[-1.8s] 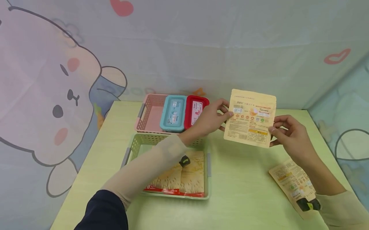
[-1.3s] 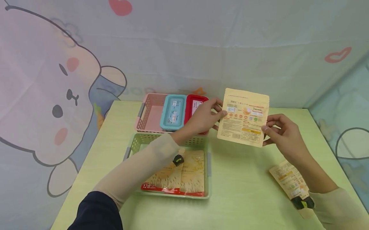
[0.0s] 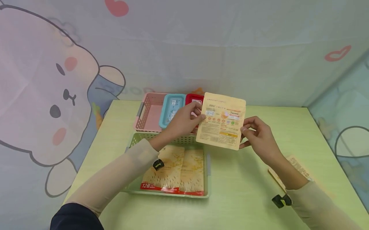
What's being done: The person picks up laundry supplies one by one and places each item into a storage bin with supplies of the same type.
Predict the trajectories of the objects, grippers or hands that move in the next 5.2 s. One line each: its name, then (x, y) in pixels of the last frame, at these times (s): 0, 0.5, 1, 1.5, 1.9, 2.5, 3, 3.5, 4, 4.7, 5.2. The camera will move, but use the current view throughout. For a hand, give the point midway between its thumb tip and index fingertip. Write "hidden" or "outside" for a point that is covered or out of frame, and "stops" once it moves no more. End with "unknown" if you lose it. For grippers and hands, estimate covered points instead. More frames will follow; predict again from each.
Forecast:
yellow laundry product pouch: (221, 121) (211, 125) (201, 127) (194, 133) (189, 138) (184, 145) (183, 152) (183, 157) (184, 158) (182, 161) (181, 164)
left hand: (203, 115) (193, 119) (184, 120) (177, 124) (173, 128) (169, 135) (167, 143) (167, 148) (168, 150) (166, 153) (168, 157)
right hand: (236, 125) (227, 129) (218, 131) (211, 136) (206, 142) (201, 149) (201, 155) (199, 157) (200, 155) (196, 152) (188, 157)

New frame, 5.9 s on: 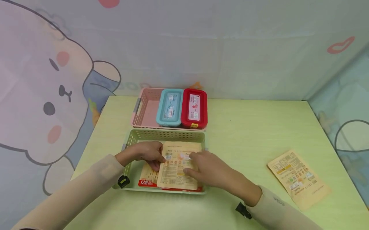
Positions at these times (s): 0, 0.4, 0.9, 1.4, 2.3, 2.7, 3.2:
left hand: (166, 158) (165, 158) (167, 159) (167, 150) (180, 128) (183, 117) (189, 117)
right hand: (187, 165) (185, 163) (184, 167) (184, 169) (186, 159) (190, 158) (195, 155)

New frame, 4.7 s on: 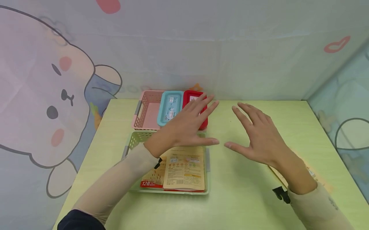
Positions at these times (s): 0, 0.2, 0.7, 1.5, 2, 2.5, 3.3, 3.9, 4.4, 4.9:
left hand: (215, 120) (218, 120) (227, 123) (243, 137) (260, 150) (277, 160) (281, 173) (278, 178) (276, 176) (273, 181)
right hand: (226, 125) (230, 124) (239, 122) (259, 123) (267, 124) (275, 128) (285, 143) (289, 153) stops

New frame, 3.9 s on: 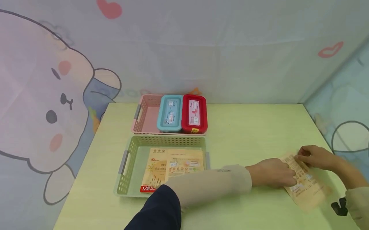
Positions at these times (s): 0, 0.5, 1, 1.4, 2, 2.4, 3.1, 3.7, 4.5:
yellow laundry product pouch: (302, 181) (304, 182) (304, 182) (301, 182) (294, 175) (281, 169) (289, 160) (297, 148) (294, 126)
left hand: (277, 180) (275, 179) (273, 183) (275, 179) (269, 169) (260, 157) (259, 148) (264, 145) (264, 128)
right hand: (287, 155) (285, 155) (286, 154) (284, 156) (288, 159) (285, 158) (289, 151) (294, 143) (295, 138)

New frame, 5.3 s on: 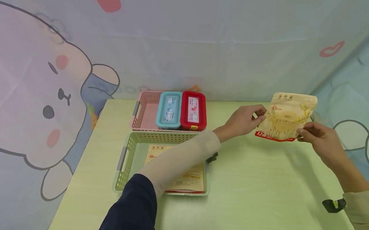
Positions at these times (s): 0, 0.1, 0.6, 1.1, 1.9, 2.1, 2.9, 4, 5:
yellow laundry product pouch: (287, 117) (285, 115) (281, 113) (274, 110) (253, 109) (249, 109) (234, 109) (210, 113) (188, 122)
left hand: (259, 117) (259, 116) (254, 113) (248, 110) (230, 109) (227, 109) (214, 105) (192, 109) (171, 119)
right hand: (289, 130) (289, 128) (286, 126) (281, 123) (262, 119) (259, 120) (246, 119) (225, 121) (205, 127)

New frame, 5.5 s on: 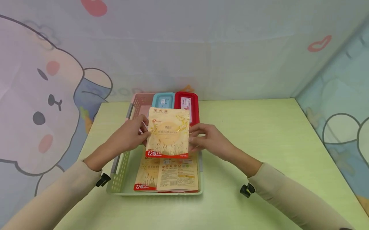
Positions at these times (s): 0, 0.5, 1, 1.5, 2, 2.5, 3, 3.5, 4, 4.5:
yellow laundry product pouch: (168, 133) (160, 142) (156, 153) (154, 164) (154, 166) (155, 169) stops
left hand: (151, 130) (144, 140) (142, 149) (141, 161) (141, 164) (141, 169) (142, 168) (143, 167) (142, 161) (150, 139)
right hand: (187, 135) (178, 140) (175, 150) (172, 160) (172, 163) (171, 162) (171, 162) (171, 163) (170, 164) (175, 153)

